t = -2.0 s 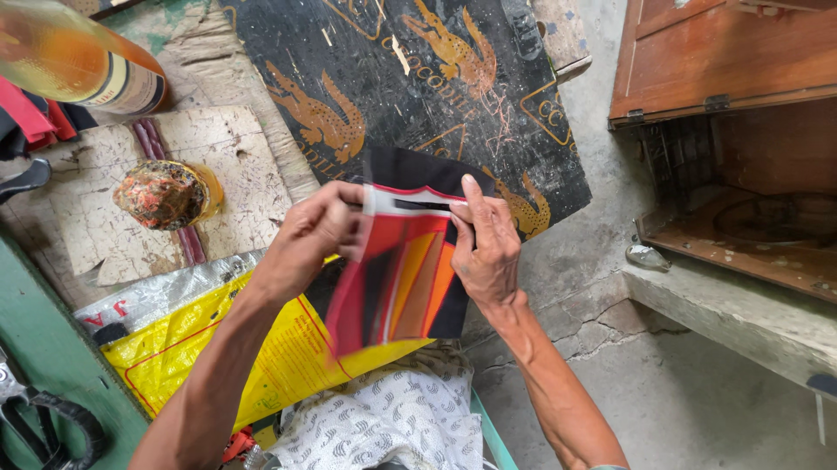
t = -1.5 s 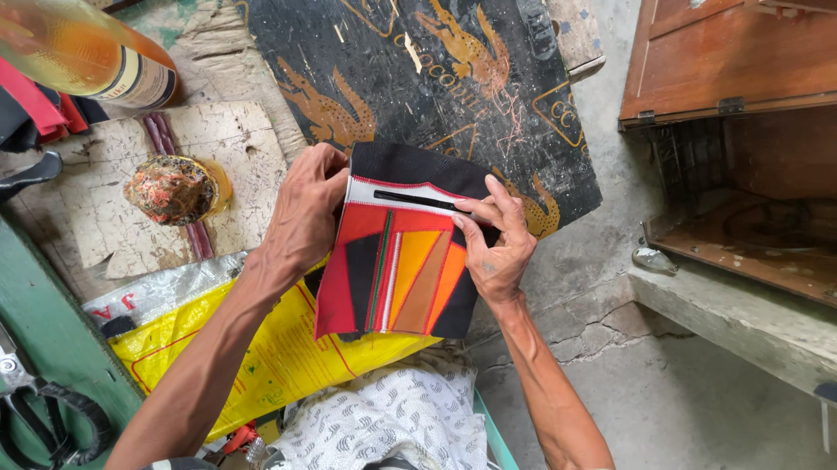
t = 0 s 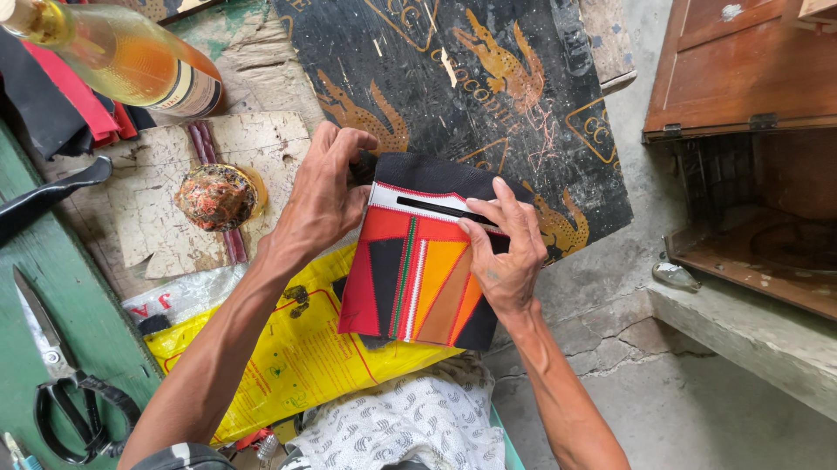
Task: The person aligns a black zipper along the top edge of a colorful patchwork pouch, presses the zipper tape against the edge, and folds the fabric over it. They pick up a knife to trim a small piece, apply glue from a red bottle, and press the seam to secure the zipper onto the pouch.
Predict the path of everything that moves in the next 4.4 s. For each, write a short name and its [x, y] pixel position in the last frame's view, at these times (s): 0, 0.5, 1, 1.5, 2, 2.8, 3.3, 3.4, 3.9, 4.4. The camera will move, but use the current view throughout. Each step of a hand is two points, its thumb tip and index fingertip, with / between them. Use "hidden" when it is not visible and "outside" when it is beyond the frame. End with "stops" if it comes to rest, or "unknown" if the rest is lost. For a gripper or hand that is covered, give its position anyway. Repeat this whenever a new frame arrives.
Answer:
left hand: [360, 189]/[371, 143] [366, 193]/[371, 138] [365, 191]/[369, 138] [366, 190]/[367, 138] [365, 189]/[367, 138] [361, 191]/[366, 137] [356, 195]/[364, 143] [362, 200]/[370, 157] [384, 213]/[396, 196] [434, 222]/[449, 208]
right hand: [462, 223]/[495, 179] [450, 219]/[474, 175] [430, 215]/[457, 167] [424, 213]/[441, 167] [409, 210]/[432, 161] [403, 209]/[428, 159] [403, 209]/[431, 157] [404, 209]/[433, 157] [441, 217]/[455, 175] [484, 229]/[508, 190]

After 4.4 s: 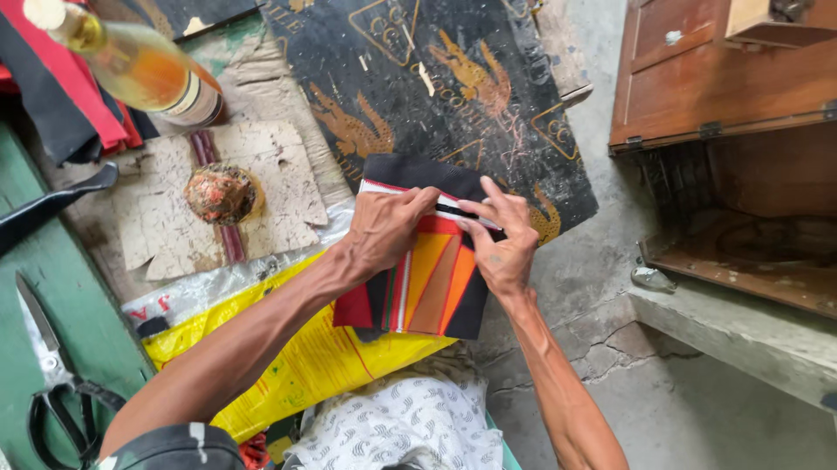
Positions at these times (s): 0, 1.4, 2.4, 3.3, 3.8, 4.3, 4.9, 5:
colorful patchwork pouch panel with black zipper: [418, 248] [485, 216] [451, 151] [458, 151] [457, 151] [448, 153] stops
left hand: [421, 215]/[434, 199] [388, 188]/[391, 172] [442, 224]/[467, 187] [438, 186]/[434, 157] [441, 194]/[435, 148] [384, 169]/[366, 126] [444, 262]/[444, 222] [423, 252]/[419, 209]
right hand: [467, 218]/[485, 180] [601, 240]/[632, 210] [468, 216]/[491, 178] [483, 211]/[517, 177] [475, 210]/[513, 167] [495, 217]/[514, 171] [479, 254]/[478, 226] [479, 254]/[478, 228]

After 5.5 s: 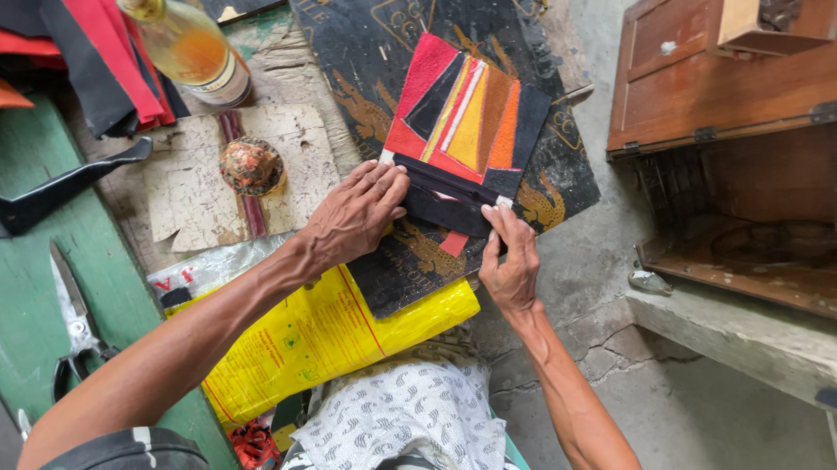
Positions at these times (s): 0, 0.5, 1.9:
colorful patchwork pouch panel with black zipper: [460, 136] [459, 138] [457, 155]
left hand: [402, 213]/[401, 175] [468, 228]/[471, 187] [393, 193]/[401, 162]
right hand: [496, 230]/[502, 203] [487, 200]/[505, 171] [485, 212]/[495, 195]

